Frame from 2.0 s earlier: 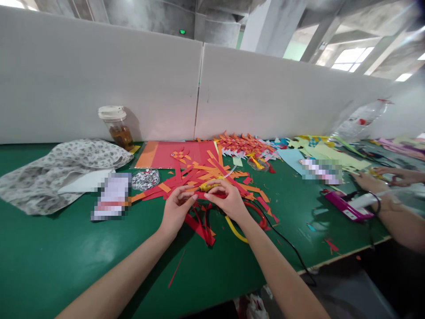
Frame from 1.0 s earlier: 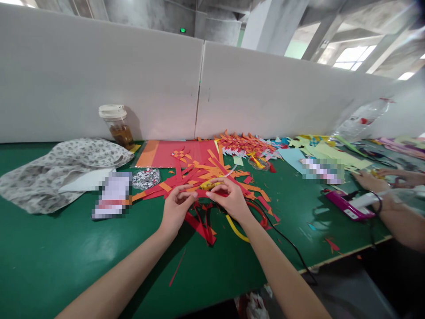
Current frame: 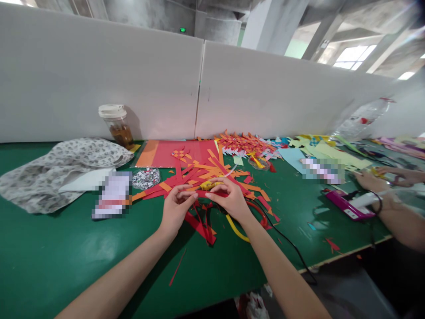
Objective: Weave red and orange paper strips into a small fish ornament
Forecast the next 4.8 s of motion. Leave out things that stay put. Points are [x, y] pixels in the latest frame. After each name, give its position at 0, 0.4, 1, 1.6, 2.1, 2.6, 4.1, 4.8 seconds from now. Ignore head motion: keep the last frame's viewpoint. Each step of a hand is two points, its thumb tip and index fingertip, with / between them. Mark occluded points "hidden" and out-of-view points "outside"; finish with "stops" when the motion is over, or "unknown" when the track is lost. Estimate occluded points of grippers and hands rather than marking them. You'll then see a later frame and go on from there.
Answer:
red and orange layered paper strip: [197, 191] [197, 191] [198, 188] [198, 188] [202, 190] [204, 205] [190, 190] [189, 190]
scissors with yellow and red handles: [234, 218] [234, 218] [234, 218] [234, 218] [234, 218] [234, 218] [234, 218] [231, 207]
left hand: [198, 194]/[191, 187] [197, 194]/[191, 188] [186, 187]/[177, 191] [185, 187]/[177, 187] [193, 191]/[190, 188] [203, 201]/[201, 198] [190, 188]/[190, 188] [187, 187]/[188, 188]
right hand: [207, 194]/[210, 182] [207, 194]/[211, 182] [215, 184]/[216, 182] [215, 185]/[217, 181] [213, 186]/[217, 181] [211, 189]/[215, 182] [228, 187]/[225, 177] [250, 217]/[245, 210]

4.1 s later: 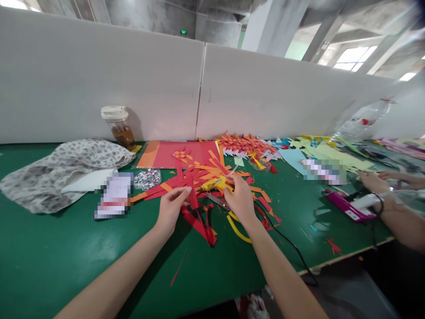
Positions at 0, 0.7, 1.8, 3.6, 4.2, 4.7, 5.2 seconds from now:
red and orange layered paper strip: [191, 191] [191, 191] [195, 192] [194, 183] [180, 179] stops
scissors with yellow and red handles: [232, 214] [233, 208] [213, 189] [219, 179] [205, 196] stops
left hand: [191, 189]/[191, 189] [189, 188]/[189, 188] [195, 191]/[196, 192] [199, 195]/[193, 190] [186, 187]/[180, 185] stops
right hand: [229, 187]/[226, 178] [251, 218]/[246, 211] [197, 202]/[207, 194] [208, 187]/[216, 186] [203, 200]/[211, 192] stops

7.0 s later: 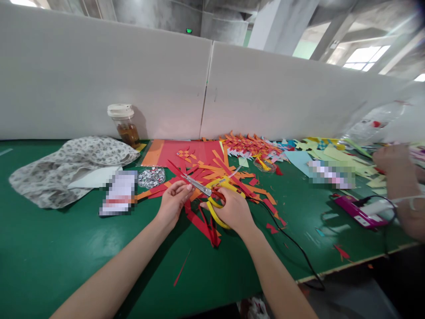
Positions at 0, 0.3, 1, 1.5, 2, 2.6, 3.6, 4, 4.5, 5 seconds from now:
red and orange layered paper strip: [186, 179] [188, 180] [187, 177] [185, 179] [185, 180] [187, 181] [190, 183] [194, 188] [199, 191] [200, 190]
left hand: [192, 186]/[186, 184] [195, 189]/[189, 186] [194, 187]/[188, 184] [185, 181]/[184, 181] [188, 182]/[185, 184] [190, 184]/[187, 184] [193, 187]/[190, 187] [197, 189]/[193, 191] [201, 192]/[196, 195] [201, 193]/[197, 198]

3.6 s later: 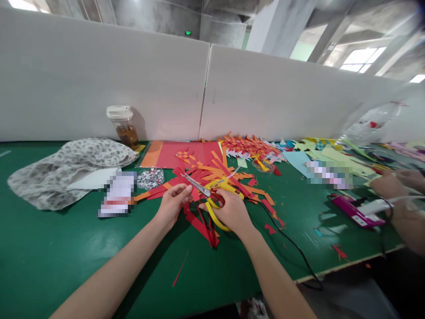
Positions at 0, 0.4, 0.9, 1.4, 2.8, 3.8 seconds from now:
red and orange layered paper strip: [189, 184] [193, 189] [197, 192] [198, 191] [201, 192] [197, 200]
scissors with yellow and red handles: [211, 197] [211, 197] [211, 197] [212, 196] [228, 186] [215, 197]
left hand: [192, 188]/[189, 188] [195, 190]/[192, 192] [199, 193]/[195, 196] [200, 194]/[196, 199] [202, 196]/[200, 197] [191, 186]/[191, 187]
right hand: [205, 204]/[215, 202] [205, 203]/[213, 200] [206, 203]/[214, 200] [206, 203]/[214, 201] [212, 193]/[222, 193] [201, 215]/[210, 202]

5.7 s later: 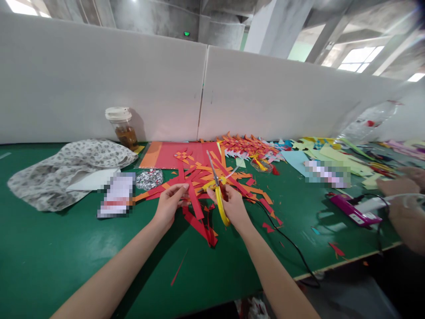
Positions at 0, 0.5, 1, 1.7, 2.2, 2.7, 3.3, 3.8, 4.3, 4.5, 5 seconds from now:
red and orange layered paper strip: [194, 198] [188, 192] [188, 192] [190, 191] [189, 190] [190, 190] [190, 190] stops
scissors with yellow and red handles: [218, 188] [206, 201] [206, 201] [207, 201] [207, 200] [207, 199] [207, 199] [207, 198] [208, 198] [208, 198] [209, 195]
left hand: [189, 186]/[189, 187] [183, 182]/[182, 182] [183, 183]/[182, 183] [188, 186]/[184, 184] [188, 186]/[184, 184] [187, 186]/[183, 183] [188, 186]/[183, 183] [188, 186]/[184, 183] stops
right hand: [209, 192]/[214, 194] [199, 206]/[209, 198] [199, 206]/[209, 197] [200, 206]/[209, 197] [200, 206]/[209, 198] [201, 205]/[211, 200] [201, 204]/[211, 200] [201, 203]/[211, 199] [203, 203]/[212, 197] stops

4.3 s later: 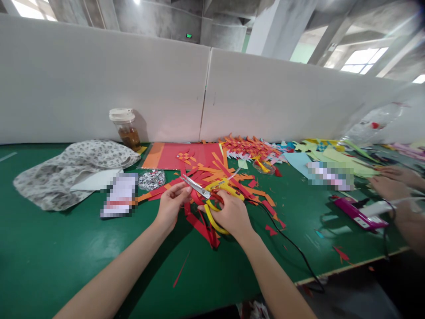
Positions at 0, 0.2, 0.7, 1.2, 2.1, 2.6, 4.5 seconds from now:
red and orange layered paper strip: [193, 192] [195, 194] [195, 193] [193, 191] [192, 196] [195, 217] hidden
scissors with yellow and red handles: [210, 199] [210, 199] [212, 197] [216, 192] [220, 189] [220, 189] [237, 219]
left hand: [193, 189]/[189, 185] [195, 191]/[191, 186] [194, 190]/[189, 186] [188, 187]/[183, 183] [190, 188]/[186, 183] [199, 200]/[197, 201] [177, 185]/[180, 181]
right hand: [205, 204]/[214, 199] [205, 204]/[214, 197] [206, 201]/[215, 196] [212, 196]/[219, 191] stops

